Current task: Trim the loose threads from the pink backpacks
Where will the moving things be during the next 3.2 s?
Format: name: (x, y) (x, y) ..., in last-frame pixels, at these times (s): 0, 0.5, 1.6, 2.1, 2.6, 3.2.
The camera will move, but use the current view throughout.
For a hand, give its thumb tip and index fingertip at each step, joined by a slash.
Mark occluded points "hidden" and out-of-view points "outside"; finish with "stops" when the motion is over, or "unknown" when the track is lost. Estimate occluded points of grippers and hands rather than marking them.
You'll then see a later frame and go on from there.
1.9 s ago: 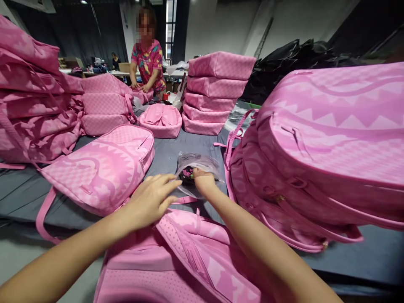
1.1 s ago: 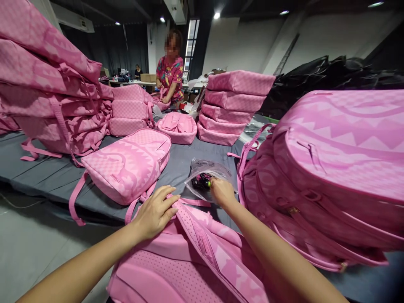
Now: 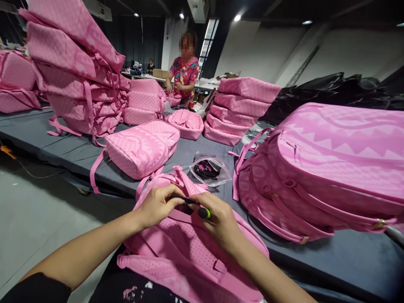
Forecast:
green thread trimmer with black end: (204, 213) (195, 222) (205, 225) (247, 242) (303, 292) (203, 206)
black tag with pink bear logo: (185, 200) (178, 213) (175, 231) (170, 223) (181, 229) (185, 193)
left hand: (182, 200)/(184, 200) (174, 212)/(175, 209) (181, 218)/(176, 221) (177, 211)/(171, 214) (182, 220)/(183, 223) (161, 207)/(163, 201)
right hand: (199, 205)/(191, 202) (190, 215)/(182, 216) (186, 226)/(188, 232) (224, 235)/(227, 242) (249, 266)/(245, 257) (199, 202)/(191, 196)

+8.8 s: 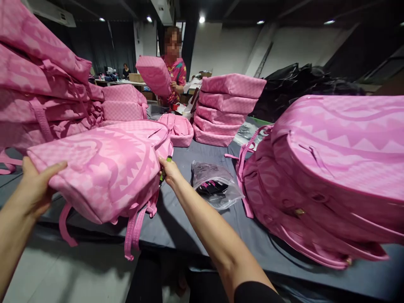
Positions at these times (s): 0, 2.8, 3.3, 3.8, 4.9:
pink shark-print backpack: (104, 168) hidden hidden (102, 143) (102, 143)
pink shark-print backpack: (344, 151) outside (227, 300) (151, 292) (183, 281)
green thread trimmer with black end: (162, 174) hidden hidden outside (232, 274)

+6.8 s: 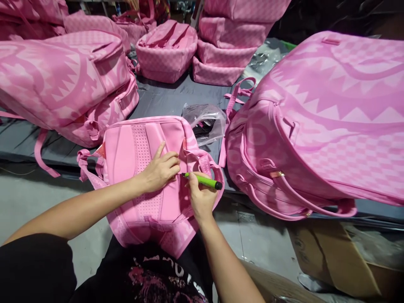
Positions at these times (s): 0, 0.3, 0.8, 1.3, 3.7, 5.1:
pink shark-print backpack: (155, 181) (154, 180) (153, 180) (155, 180) (170, 204) (170, 208)
green thread trimmer with black end: (203, 180) (200, 180) (198, 177) (202, 176) (160, 170) (189, 147)
right hand: (191, 174)/(190, 174) (189, 174)/(188, 173) (187, 172)/(185, 172) (189, 171)/(186, 171) (164, 183)/(165, 172) (188, 153)/(186, 138)

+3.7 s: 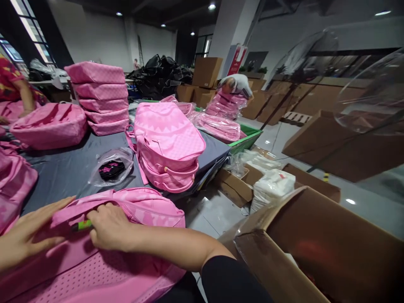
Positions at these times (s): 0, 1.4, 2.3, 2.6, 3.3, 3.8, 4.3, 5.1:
pink shark-print backpack: (107, 248) (115, 254) (113, 247) (114, 248) (109, 252) (102, 249) stops
green thread trimmer with black end: (82, 225) (108, 189) (86, 208) (86, 208) (95, 208) (94, 218) (92, 224) (90, 225)
right hand: (91, 234)/(90, 223) (108, 194)/(102, 184) (94, 220)/(83, 197) (95, 219)/(84, 199) (86, 211)/(93, 213) (87, 227)/(82, 228) (86, 229)/(79, 234) (84, 231)/(80, 234)

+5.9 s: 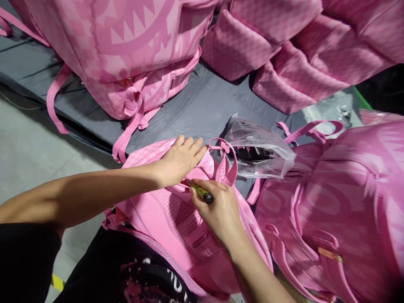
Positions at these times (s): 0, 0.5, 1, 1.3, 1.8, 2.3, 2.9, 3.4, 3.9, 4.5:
pink shark-print backpack: (188, 217) (193, 223) (205, 233) (209, 235) (209, 230) (205, 225) (200, 224) (189, 221) (188, 210) (186, 199)
green thread trimmer with black end: (201, 192) (200, 193) (187, 194) (187, 192) (186, 191) (177, 184) (177, 184) (175, 178) (247, 151) hidden
left hand: (186, 165)/(204, 147) (174, 173)/(203, 149) (167, 167)/(197, 149) (160, 164)/(196, 146) (154, 165)/(189, 134) (154, 162)/(189, 136) (155, 162)/(190, 136) (155, 159)/(185, 136) (153, 154)/(184, 137) (152, 157)/(186, 137)
right hand: (191, 188)/(188, 182) (192, 190)/(187, 182) (181, 191)/(176, 183) (181, 191)/(177, 182) (180, 190)/(175, 182) (169, 183)/(167, 175) (168, 181)/(166, 173) (168, 181)/(163, 175) (245, 156)/(247, 153) (247, 157)/(241, 157)

